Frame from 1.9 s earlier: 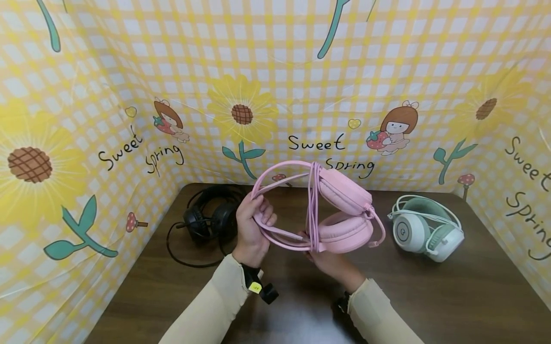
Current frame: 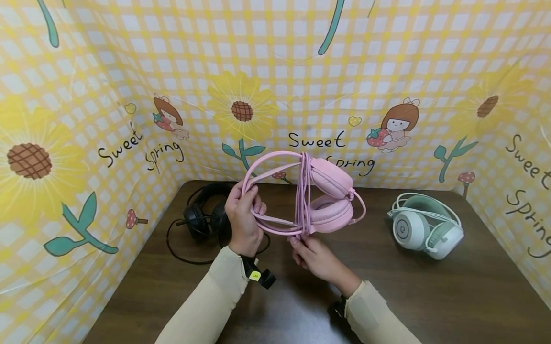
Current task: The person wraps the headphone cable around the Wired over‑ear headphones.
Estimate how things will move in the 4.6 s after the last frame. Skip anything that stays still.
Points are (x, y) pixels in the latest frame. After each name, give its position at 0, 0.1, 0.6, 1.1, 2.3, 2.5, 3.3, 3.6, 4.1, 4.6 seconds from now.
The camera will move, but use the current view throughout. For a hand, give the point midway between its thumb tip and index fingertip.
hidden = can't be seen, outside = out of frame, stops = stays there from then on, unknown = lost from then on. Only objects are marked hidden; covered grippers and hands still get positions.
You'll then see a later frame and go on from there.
pink over-ear headphones: (304, 194) (304, 194) (302, 194) (298, 192) (291, 197) (290, 200) (288, 205) (289, 211) (288, 215) (288, 225)
left hand: (247, 183) (247, 182) (247, 182) (245, 181) (245, 184) (246, 185) (249, 188) (253, 191) (258, 192) (261, 195)
right hand: (282, 243) (282, 243) (282, 247) (280, 252) (279, 260) (280, 262) (285, 260) (284, 259) (287, 255) (290, 253)

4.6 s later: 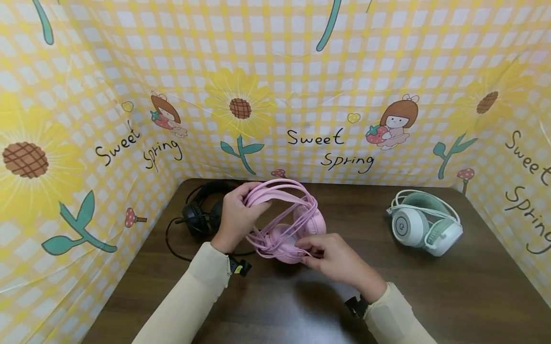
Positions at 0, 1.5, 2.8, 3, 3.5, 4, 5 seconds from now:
pink over-ear headphones: (287, 223) (284, 248) (290, 249) stops
left hand: (260, 193) (271, 206) (274, 207) (274, 207) (273, 205) (273, 204) (279, 205)
right hand: (289, 251) (296, 244) (302, 236) (304, 228) (305, 220) (303, 224) (307, 225)

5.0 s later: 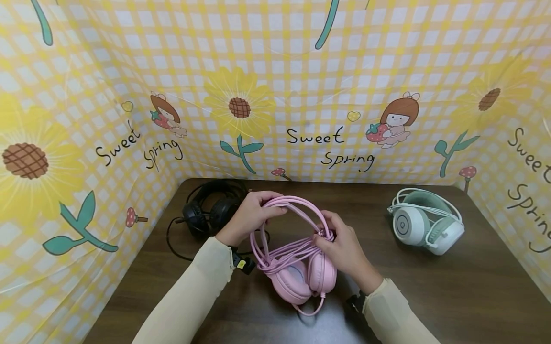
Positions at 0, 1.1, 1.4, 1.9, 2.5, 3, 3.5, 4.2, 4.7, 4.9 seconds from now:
pink over-ear headphones: (294, 251) (298, 249) (299, 249) (305, 246) (310, 241) (314, 236) (318, 231) (323, 226) (326, 220) (327, 219)
left hand: (278, 204) (279, 206) (277, 206) (267, 208) (246, 212) (227, 209) (211, 201) (196, 193) (188, 190) (187, 189)
right hand: (306, 225) (310, 223) (311, 223) (318, 220) (323, 217) (326, 215) (330, 212) (336, 208) (338, 205) (339, 205)

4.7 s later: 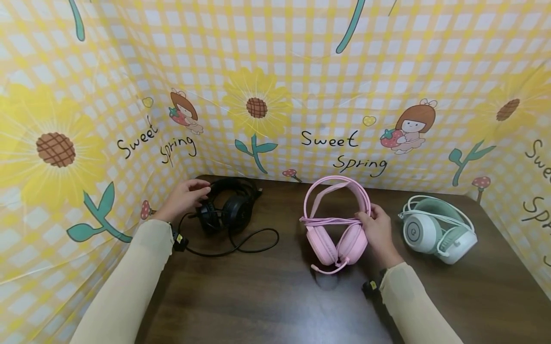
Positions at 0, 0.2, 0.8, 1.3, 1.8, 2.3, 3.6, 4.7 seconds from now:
pink over-ear headphones: (337, 223) (338, 221) (340, 218) (339, 214) (337, 211) (336, 210) (340, 215) (348, 211)
black over-ear headphones: (226, 205) (226, 205) (226, 205) (226, 205) (226, 205) (225, 204) (229, 205) (250, 201)
left hand: (202, 186) (201, 185) (200, 188) (198, 189) (199, 191) (199, 192) (201, 191) (211, 173)

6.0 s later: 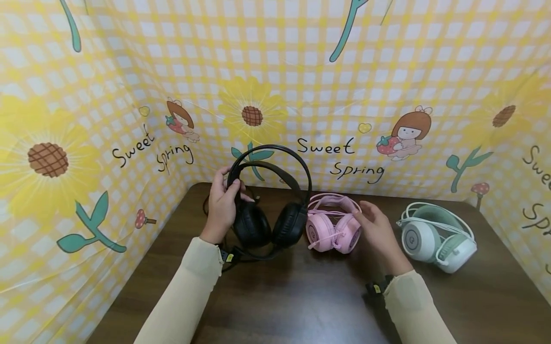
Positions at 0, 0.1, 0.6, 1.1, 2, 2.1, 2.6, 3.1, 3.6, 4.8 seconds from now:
black over-ear headphones: (269, 202) (272, 202) (286, 201) (294, 203) (302, 203) (304, 203) (305, 204) (316, 216) (328, 230) (319, 229)
left hand: (229, 173) (231, 173) (242, 174) (249, 175) (255, 178) (258, 179) (265, 181) (271, 187) (281, 198) (278, 198)
right hand: (347, 204) (347, 202) (338, 200) (330, 202) (319, 214) (318, 214) (327, 208) (343, 202) (347, 211) (338, 212)

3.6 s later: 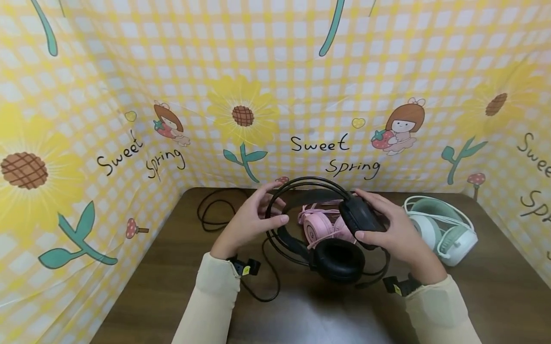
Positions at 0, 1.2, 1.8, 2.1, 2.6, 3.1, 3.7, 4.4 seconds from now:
black over-ear headphones: (325, 229) (316, 229) (306, 215) (298, 203) (292, 191) (290, 183) (289, 183) (283, 185)
left hand: (276, 198) (273, 199) (256, 192) (243, 188) (224, 189) (222, 188) (229, 189) (235, 189)
right hand: (345, 209) (335, 210) (335, 196) (337, 196) (337, 206) (320, 212) (307, 219) (312, 223)

